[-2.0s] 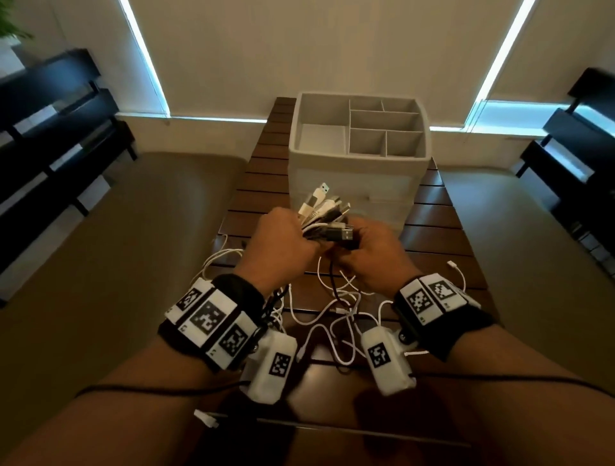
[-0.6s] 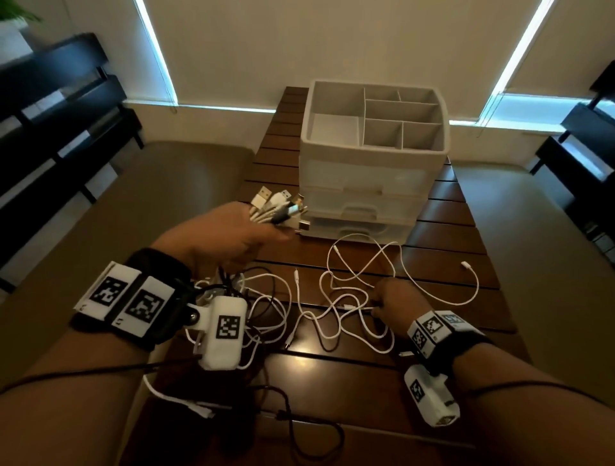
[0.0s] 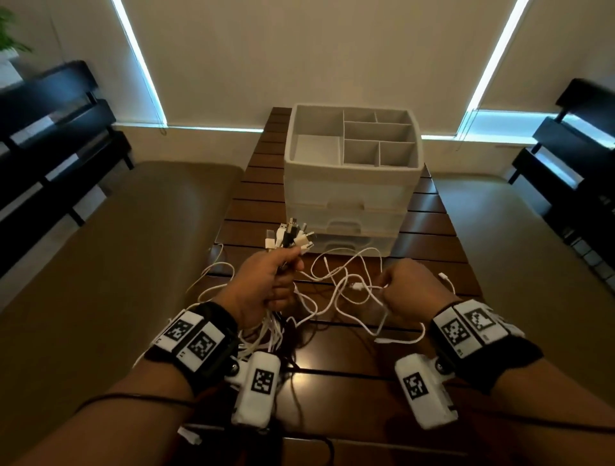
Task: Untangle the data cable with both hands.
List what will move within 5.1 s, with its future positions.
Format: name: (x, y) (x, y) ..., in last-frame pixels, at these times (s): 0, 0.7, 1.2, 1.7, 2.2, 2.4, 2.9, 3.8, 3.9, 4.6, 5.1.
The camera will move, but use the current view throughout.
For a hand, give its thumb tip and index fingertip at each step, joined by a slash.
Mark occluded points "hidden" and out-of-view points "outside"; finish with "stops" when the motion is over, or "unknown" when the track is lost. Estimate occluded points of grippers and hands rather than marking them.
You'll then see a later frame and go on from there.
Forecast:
bundle of white and black data cables: (283, 255) (284, 253) (295, 255) (265, 238) (227, 197) (278, 226) (292, 246) (291, 230) (275, 221) (196, 187) (192, 166)
white data cable: (341, 291) (340, 294) (321, 309) (309, 287) (307, 310) (312, 310) (318, 306) (315, 292) (320, 285) (301, 239) (299, 246)
left hand: (297, 247)/(302, 268) (307, 255)/(303, 265) (320, 265)/(322, 272) (280, 222)/(284, 250) (254, 196)/(241, 223) (293, 236)/(292, 245) (322, 272)/(319, 264) (316, 236)/(307, 246) (302, 223)/(293, 233) (234, 182)/(223, 189) (232, 170)/(216, 173)
right hand: (379, 289)/(383, 295) (357, 275)/(367, 282) (300, 291)/(316, 284) (305, 297)/(311, 306) (328, 302)/(331, 303) (323, 284)/(324, 288) (310, 245)/(315, 257) (317, 248)/(319, 254) (320, 268)/(323, 273) (355, 262)/(357, 269) (305, 356)/(302, 361)

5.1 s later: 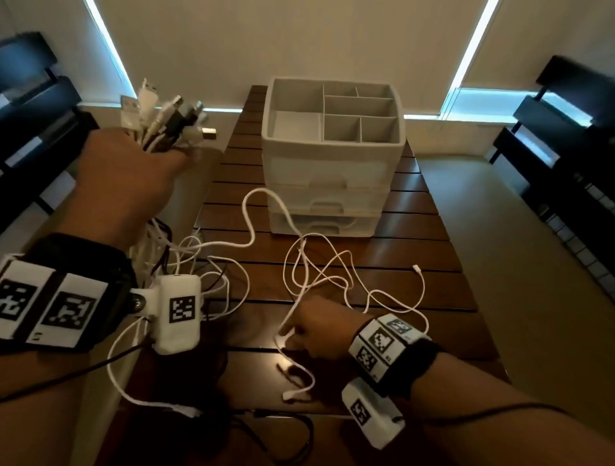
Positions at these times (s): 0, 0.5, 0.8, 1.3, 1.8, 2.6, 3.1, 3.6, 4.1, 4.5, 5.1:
bundle of white and black data cables: (157, 139) (232, 209) (233, 204) (269, 228) (262, 222) (222, 185) (253, 196) (184, 159) (149, 139) (172, 144) (91, 134)
white data cable: (279, 226) (258, 324) (261, 325) hidden hidden hidden hidden hidden hidden hidden hidden
white data cable: (341, 274) (341, 274) (337, 277) (312, 265) (288, 275) (281, 243) (285, 235) (277, 228) (276, 198) (263, 191) (252, 234)
white data cable: hidden hidden hidden hidden hidden hidden hidden hidden (337, 337) (337, 337) (346, 313)
left hand: (202, 143)/(184, 148) (252, 236)/(228, 241) (261, 218)/(243, 221) (295, 230)/(289, 242) (284, 219)/(291, 237) (236, 199)/(230, 212) (263, 209)/(252, 223) (217, 167)/(207, 177) (183, 136)/(176, 159) (221, 140)/(208, 146) (115, 84)/(110, 127)
right hand: (288, 337)/(285, 341) (413, 332)/(402, 326) (410, 344)/(404, 342) (315, 267)/(314, 249) (279, 263)/(294, 252) (294, 237)/(303, 249) (290, 242)/(294, 245) (315, 242)/(322, 255) (336, 202)/(336, 210) (300, 221)/(302, 221) (311, 320)/(310, 316)

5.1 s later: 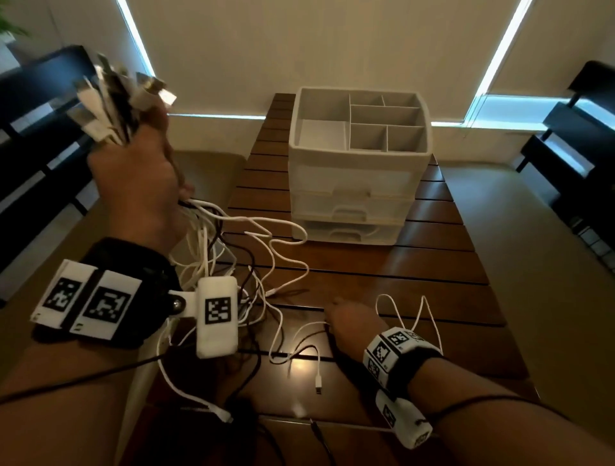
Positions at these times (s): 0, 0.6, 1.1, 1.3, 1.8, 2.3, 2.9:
bundle of white and black data cables: (139, 144) (241, 206) (255, 225) (262, 222) (204, 195) (289, 213) (221, 191)
white data cable: (370, 322) (349, 279) (312, 274) (307, 278) (348, 253) (350, 283) (333, 250)
left hand: (163, 98)/(156, 137) (268, 193)/(260, 211) (282, 196)/(277, 221) (291, 219)/(287, 226) (222, 167)/(211, 190) (327, 233)/(316, 226) (253, 164)/(245, 163)
right hand: (332, 328)/(331, 323) (346, 230)/(357, 238) (313, 270)/(325, 272) (313, 281)/(312, 278) (370, 263)/(373, 269) (321, 226)/(322, 226) (370, 273)/(376, 250)

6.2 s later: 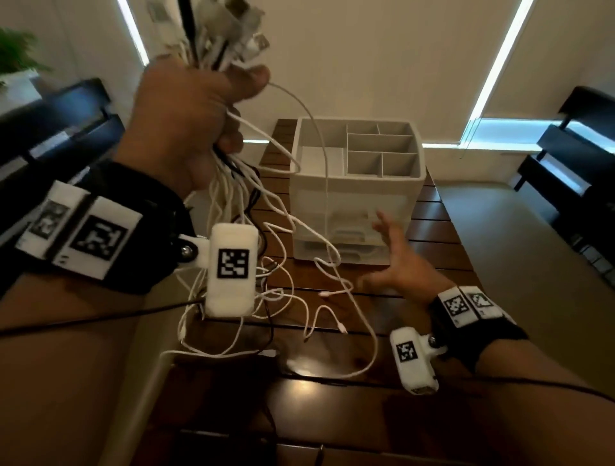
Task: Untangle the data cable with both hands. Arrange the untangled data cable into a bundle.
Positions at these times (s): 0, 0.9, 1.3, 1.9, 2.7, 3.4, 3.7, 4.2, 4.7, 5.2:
bundle of white and black data cables: hidden (235, 147) (229, 165) (220, 171) (253, 152) (349, 207) (353, 207) (349, 244) (354, 266) (334, 182)

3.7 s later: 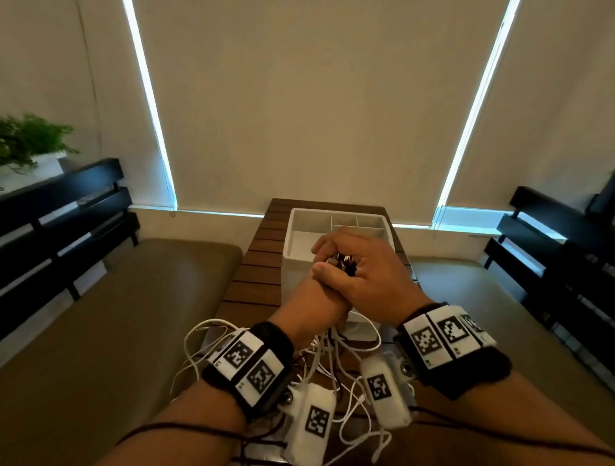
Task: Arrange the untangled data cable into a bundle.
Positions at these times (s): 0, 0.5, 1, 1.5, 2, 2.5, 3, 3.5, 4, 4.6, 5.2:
bundle of white and black data cables: (334, 298) (331, 329) (336, 348) (320, 279) (314, 235) (328, 241) (336, 240) (337, 259) (326, 242) (321, 242) (304, 242)
left hand: (352, 294)/(360, 291) (351, 294)/(357, 283) (355, 314)/(365, 289) (357, 220)/(328, 232) (309, 137)/(295, 145) (349, 142)/(318, 160) (372, 172)/(349, 184) (378, 190)/(363, 204) (351, 155)/(324, 173) (334, 137)/(319, 153) (297, 136)/(281, 152)
right hand: (315, 264)/(315, 260) (317, 262)/(302, 263) (311, 290)/(305, 259) (300, 306)/(300, 304) (332, 287)/(345, 259) (325, 283)/(327, 283) (304, 260)/(325, 219) (311, 280)/(311, 281) (335, 285)/(343, 275) (333, 323)/(347, 323) (351, 314)/(349, 303)

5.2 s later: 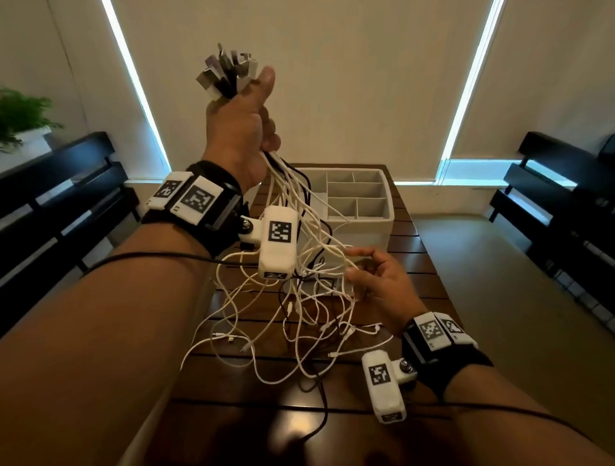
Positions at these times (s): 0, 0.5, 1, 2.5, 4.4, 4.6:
bundle of white and black data cables: (293, 197) (298, 204) (283, 206) (328, 214) (277, 125) (258, 186)
left hand: (275, 77)/(258, 97) (290, 82)/(271, 103) (254, 93)/(240, 116) (347, 131)/(324, 150) (131, 52)/(109, 97) (135, 52)/(117, 102)
right hand: (347, 268)/(345, 257) (308, 267)/(316, 251) (342, 266)/(343, 270) (296, 247)/(305, 195) (371, 134)/(383, 140) (344, 219)/(343, 214)

